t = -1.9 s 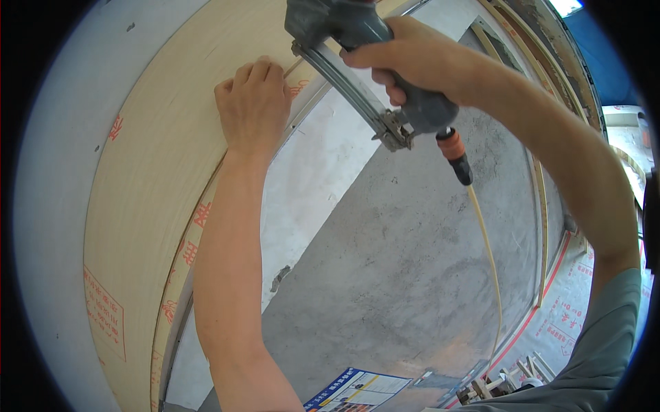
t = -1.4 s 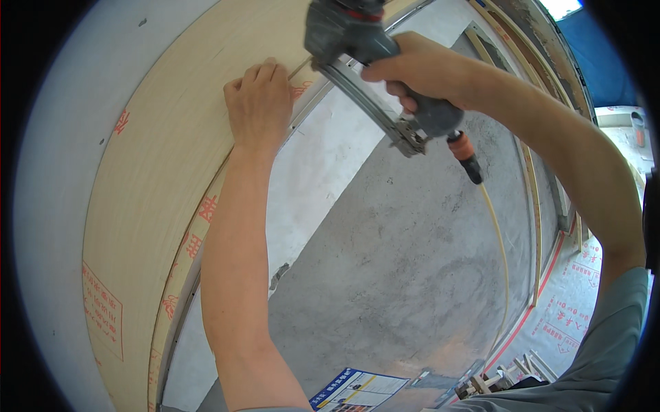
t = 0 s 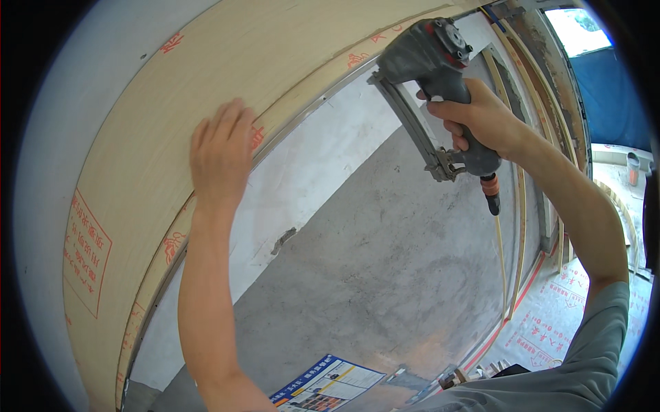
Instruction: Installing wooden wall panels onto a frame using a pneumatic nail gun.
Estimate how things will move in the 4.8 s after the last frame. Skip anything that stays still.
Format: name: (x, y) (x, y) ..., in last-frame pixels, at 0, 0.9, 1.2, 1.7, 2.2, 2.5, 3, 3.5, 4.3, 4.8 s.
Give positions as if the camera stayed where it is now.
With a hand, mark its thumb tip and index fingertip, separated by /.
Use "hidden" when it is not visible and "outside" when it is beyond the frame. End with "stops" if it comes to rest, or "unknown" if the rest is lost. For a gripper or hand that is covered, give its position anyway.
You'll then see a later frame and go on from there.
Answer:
gray pneumatic nail gun: (438, 93) (441, 126) (471, 250) (464, 274) (453, 276) (443, 270) (368, 175) (313, 186) (378, 68) (355, 88)
left hand: (246, 130)/(246, 110) (246, 132)/(242, 112) (318, 69)/(312, 51) (315, 62)/(317, 43) (224, 141)/(230, 112) (178, 206)/(177, 183) (177, 216)/(174, 200) (180, 210)/(178, 197) (186, 179)/(193, 166) (186, 179)/(192, 165)
right hand: (430, 110)/(431, 112) (433, 148)/(433, 143) (463, 267)/(460, 254) (459, 288)/(455, 276) (448, 293)/(445, 282) (441, 286)/(441, 276) (363, 198)/(352, 182) (306, 214)/(310, 208) (368, 75)/(378, 78) (346, 98)/(359, 101)

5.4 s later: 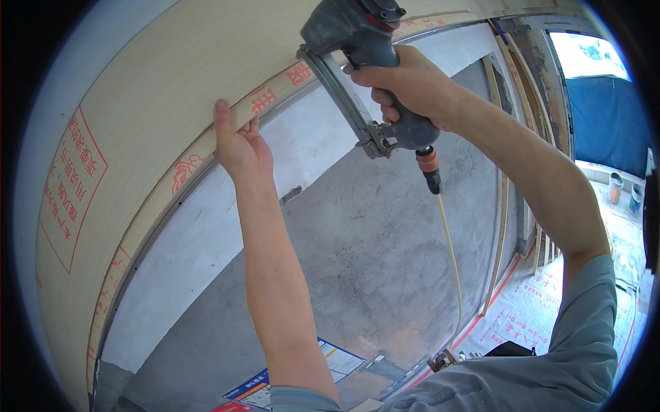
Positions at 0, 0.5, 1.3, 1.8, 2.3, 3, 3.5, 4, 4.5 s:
gray pneumatic nail gun: (366, 70) (344, 83) (490, 176) (515, 139) (516, 91) (495, 31) stops
left hand: (222, 102)/(218, 97) (223, 99)/(219, 97) (361, 74)/(345, 59) (366, 33)/(375, 17) (410, 21)/(414, 11) (426, 15)/(426, 7) (424, 19)/(424, 7) (393, 22)/(397, 10) (396, 22)/(397, 11)
right hand: (357, 79)/(372, 86) (329, 98)/(339, 101) (477, 183)/(481, 193) (509, 149)/(512, 153) (511, 96)/(512, 102) (493, 24)/(491, 28) (489, 22)/(491, 28) (484, 24)/(485, 29) (484, 27)/(488, 31)

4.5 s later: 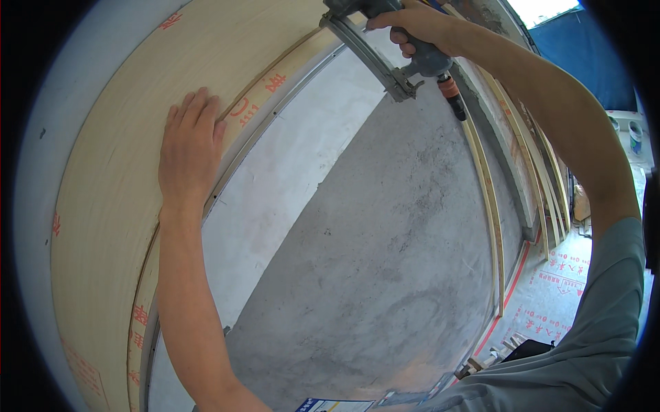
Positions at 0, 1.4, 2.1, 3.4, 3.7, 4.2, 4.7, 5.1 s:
gray pneumatic nail gun: (390, 29) (328, 71) (288, 112) (213, 196) (372, 215) (468, 263) (427, 316) (386, 371)
left hand: (216, 121)/(212, 101) (205, 157)/(187, 125) (166, 198)/(156, 174) (148, 250)/(142, 209) (168, 252)/(146, 212) (380, 328)/(376, 328) outside outside
right hand: (371, 25)/(381, 30) (310, 84)/(323, 86) (270, 125)/(292, 123) (213, 217)/(237, 217) (378, 254)/(386, 240) (469, 279)/(472, 281) (430, 327)/(437, 328) (390, 383)/(394, 382)

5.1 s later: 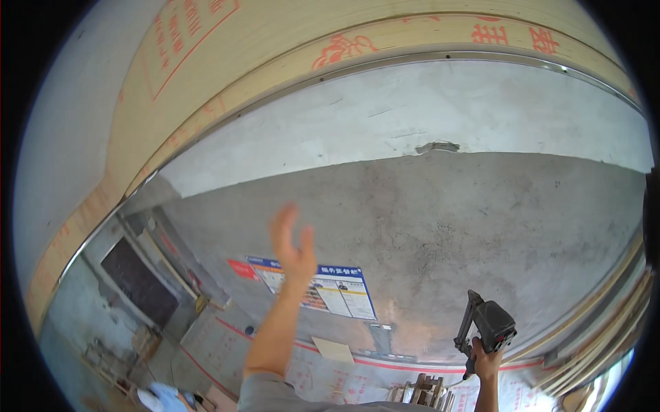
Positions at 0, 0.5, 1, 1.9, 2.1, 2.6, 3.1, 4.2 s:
gray pneumatic nail gun: (487, 330) (500, 328) (495, 303) (492, 127) (491, 102) (503, 119) (414, 117) (232, 145)
left hand: (315, 231)/(302, 215) (436, 25)/outside (225, 90)/(211, 67) (271, 63)/(271, 35) (297, 48)/(297, 20) (302, 43)/(302, 16) (304, 44)/(303, 19) (235, 79)/(228, 59)
right hand: (476, 341)/(478, 344) (487, 338)/(487, 341) (483, 313)/(485, 318) (470, 106)/(499, 135) (462, 70)/(488, 98) (478, 95)/(507, 118) (387, 99)/(421, 105) (221, 149)/(245, 153)

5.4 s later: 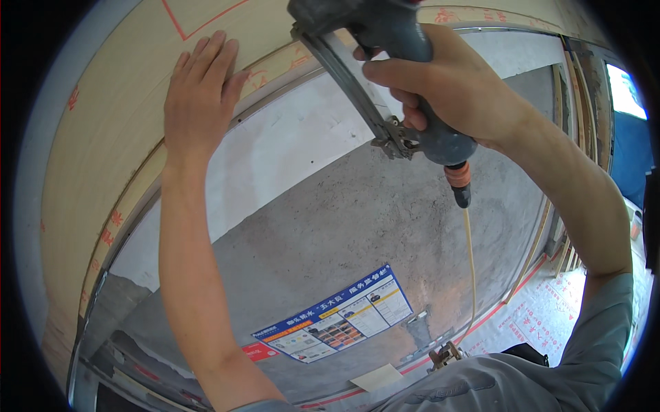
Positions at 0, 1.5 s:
gray pneumatic nail gun: (384, 60) (334, 61)
left hand: (239, 73)/(234, 44) (186, 96)/(185, 86)
right hand: (371, 76)/(375, 76) (319, 75)/(347, 85)

